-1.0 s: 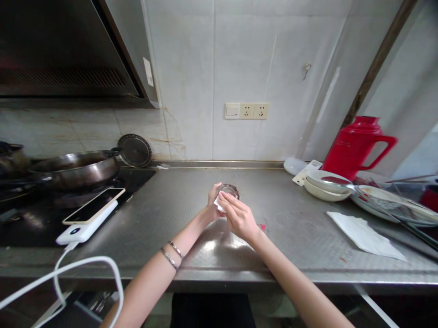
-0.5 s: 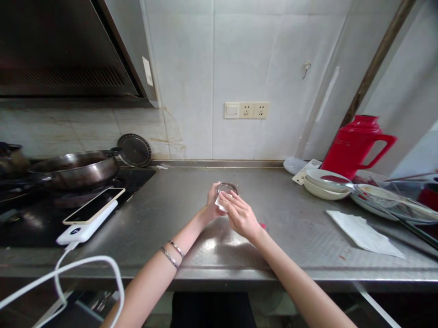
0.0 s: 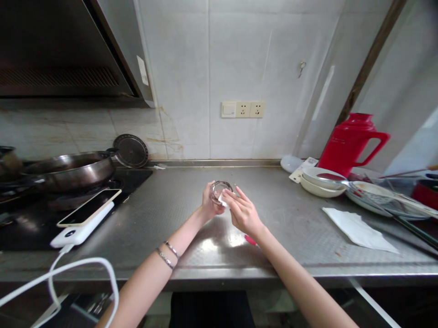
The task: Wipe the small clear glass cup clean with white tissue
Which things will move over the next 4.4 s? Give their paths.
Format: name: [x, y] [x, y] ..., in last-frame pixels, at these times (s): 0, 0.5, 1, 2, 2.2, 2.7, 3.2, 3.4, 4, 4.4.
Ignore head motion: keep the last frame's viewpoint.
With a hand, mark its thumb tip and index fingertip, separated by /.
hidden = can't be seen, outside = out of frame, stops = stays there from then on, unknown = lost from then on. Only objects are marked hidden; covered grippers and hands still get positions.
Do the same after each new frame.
small clear glass cup: [220, 192] [220, 192] [221, 195] [226, 195] [227, 197] [232, 198] [231, 193] [230, 192] [232, 194] [232, 197]
small crumpled white tissue: [222, 199] [230, 193] [220, 189] [232, 187] [233, 188] [245, 197] [240, 184] [238, 183] [236, 183] [234, 186]
left hand: [214, 181]/[226, 192] [214, 181]/[229, 191] [216, 184]/[226, 196] [217, 182]/[229, 196] [221, 182]/[231, 198] [238, 193]/[237, 191] [239, 206]/[226, 179] [237, 205]/[224, 181] [237, 208]/[228, 184] [237, 209]/[229, 186]
right hand: [234, 207]/[219, 200] [238, 200]/[225, 193] [226, 195]/[218, 187] [238, 194]/[229, 183] [238, 195]/[230, 185] [253, 196]/[244, 193] [240, 182]/[239, 187] [238, 182]/[237, 186] [233, 184]/[227, 182] [234, 183]/[226, 185]

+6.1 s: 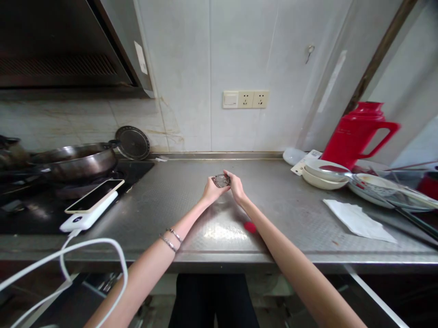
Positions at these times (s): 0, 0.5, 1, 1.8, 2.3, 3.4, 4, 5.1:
small clear glass cup: [221, 181] [229, 185] [224, 184] [226, 184] [227, 182] [224, 182] [229, 184] [229, 184]

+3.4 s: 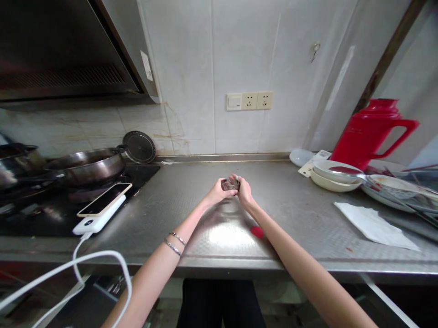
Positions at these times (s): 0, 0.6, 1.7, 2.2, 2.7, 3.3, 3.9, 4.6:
right hand: [238, 177]/[232, 176] [242, 177]/[235, 176] [243, 178]/[236, 175] [240, 178]/[234, 175] [241, 178]/[232, 175] [244, 174]/[237, 172] [251, 172]/[249, 173] [244, 175]/[242, 175]

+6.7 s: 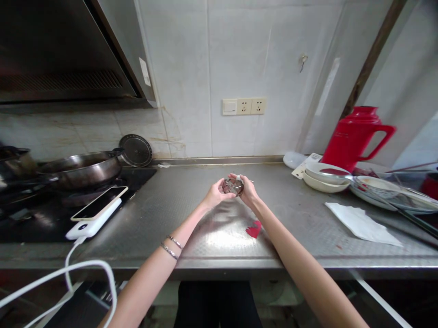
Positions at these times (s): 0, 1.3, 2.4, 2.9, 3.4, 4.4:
left hand: [237, 197]/[232, 183] [237, 194]/[230, 182] [236, 194]/[222, 180] [237, 195]/[230, 180] [236, 195]/[221, 181] [235, 198]/[226, 180]

